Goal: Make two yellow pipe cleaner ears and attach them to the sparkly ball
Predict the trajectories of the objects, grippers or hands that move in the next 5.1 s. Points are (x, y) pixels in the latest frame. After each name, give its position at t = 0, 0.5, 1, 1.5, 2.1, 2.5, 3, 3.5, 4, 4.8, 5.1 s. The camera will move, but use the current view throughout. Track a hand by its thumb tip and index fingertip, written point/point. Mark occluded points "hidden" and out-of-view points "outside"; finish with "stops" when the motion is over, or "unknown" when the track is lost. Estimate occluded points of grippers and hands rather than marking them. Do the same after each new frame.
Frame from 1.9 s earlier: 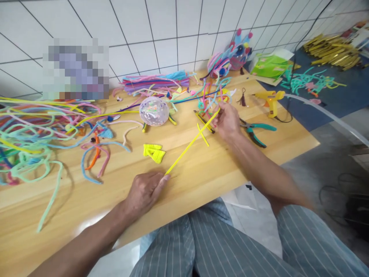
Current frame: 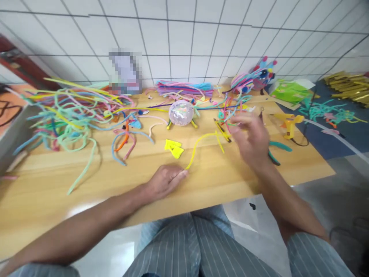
long yellow pipe cleaner: (200, 139) (194, 139) (232, 167) (220, 145) (191, 140) (189, 145) (187, 151) (202, 153) (203, 144) (203, 141) (199, 139)
yellow pipe cleaner ear with open loop: (176, 152) (176, 152) (176, 152) (176, 149) (176, 147) (174, 151) (172, 147) (172, 147) (174, 148) (168, 151) (169, 151)
left hand: (187, 172)/(177, 183) (183, 166)/(182, 169) (180, 162)/(181, 169) (162, 145)/(164, 148) (172, 151)/(170, 148) (172, 151)/(168, 156) (171, 150)/(169, 149) (170, 150)/(176, 151) (171, 151)/(175, 150) (172, 151)/(172, 151) (172, 150)/(172, 154)
right hand: (229, 128)/(227, 122) (203, 147)/(195, 145) (184, 161)/(178, 162) (176, 156)/(182, 149) (182, 145)/(184, 152) (180, 149)/(180, 152) (175, 156)/(178, 156) (176, 151)/(176, 155) (176, 149)/(182, 152) (176, 152)/(177, 153) (177, 151)/(178, 153)

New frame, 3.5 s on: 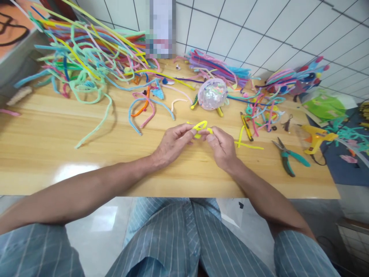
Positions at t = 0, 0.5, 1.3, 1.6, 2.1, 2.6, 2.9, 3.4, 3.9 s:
long yellow pipe cleaner: (235, 143) (240, 134) (238, 131) (233, 128) (228, 121) (227, 120) (231, 120) (233, 124) (231, 127)
yellow pipe cleaner ear with open loop: (200, 129) (201, 131) (191, 132) (192, 132) (189, 133) (188, 132) (186, 138) (186, 142) (186, 146)
left hand: (202, 131)/(201, 134) (204, 132)/(200, 133) (198, 133)/(196, 133) (198, 132)/(195, 136) (199, 137)/(199, 131) (197, 133)/(195, 131) (193, 143)/(187, 125) (194, 147)/(190, 132) (187, 153)/(187, 145)
right hand: (207, 134)/(199, 138) (207, 131)/(208, 137) (201, 136)/(201, 137) (202, 134)/(202, 137) (203, 133)/(206, 136) (203, 134)/(204, 136) (206, 131)/(206, 133) (204, 131)/(206, 132) (202, 133)/(204, 134)

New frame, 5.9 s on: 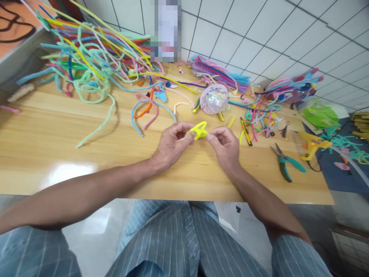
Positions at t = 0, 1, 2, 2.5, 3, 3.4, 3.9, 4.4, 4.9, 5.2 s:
long yellow pipe cleaner: (229, 125) (226, 125) (233, 130) (223, 133) stops
yellow hot glue gun: (314, 145) (314, 145) (314, 145) (314, 145) (314, 145) (314, 140) (253, 133) (220, 145) stops
right hand: (205, 134)/(208, 136) (202, 136)/(204, 139) (202, 136)/(204, 140) (269, 132)/(268, 139) unknown

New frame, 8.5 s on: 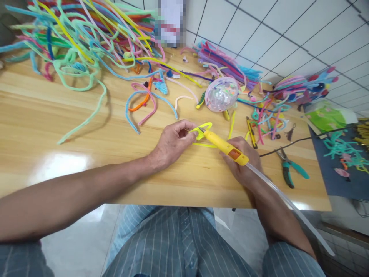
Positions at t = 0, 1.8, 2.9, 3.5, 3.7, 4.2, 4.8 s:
long yellow pipe cleaner: (230, 135) (230, 135) (222, 133) (223, 121) stops
yellow hot glue gun: (226, 148) (327, 155) (321, 157) stops
right hand: (223, 152)/(223, 147) (310, 162)/(316, 164) (210, 132)/(212, 136) (198, 124)/(206, 132) stops

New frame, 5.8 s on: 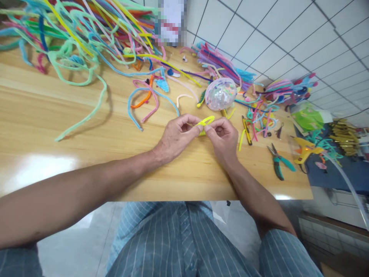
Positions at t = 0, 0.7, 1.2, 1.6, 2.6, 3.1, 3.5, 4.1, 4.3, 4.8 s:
long yellow pipe cleaner: (228, 119) (224, 131) (229, 119) (232, 122) (233, 123) (233, 122) (231, 119) stops
yellow pipe cleaner ear with open loop: (205, 124) (205, 125) (205, 127) stops
left hand: (209, 127)/(203, 127) (206, 124)/(200, 127) (208, 124)/(200, 127) (210, 125)/(201, 128) (217, 132)/(204, 132) (214, 130)/(203, 131) (211, 128)/(202, 129) (214, 130)/(203, 129) (217, 135)/(205, 131) (217, 132)/(202, 133)
right hand: (203, 125)/(209, 130) (208, 126)/(210, 128) (206, 126)/(209, 130) (205, 126)/(210, 133) (203, 128)/(211, 134) (204, 129)/(210, 133) (204, 130)/(209, 131) (207, 130)/(213, 134) stops

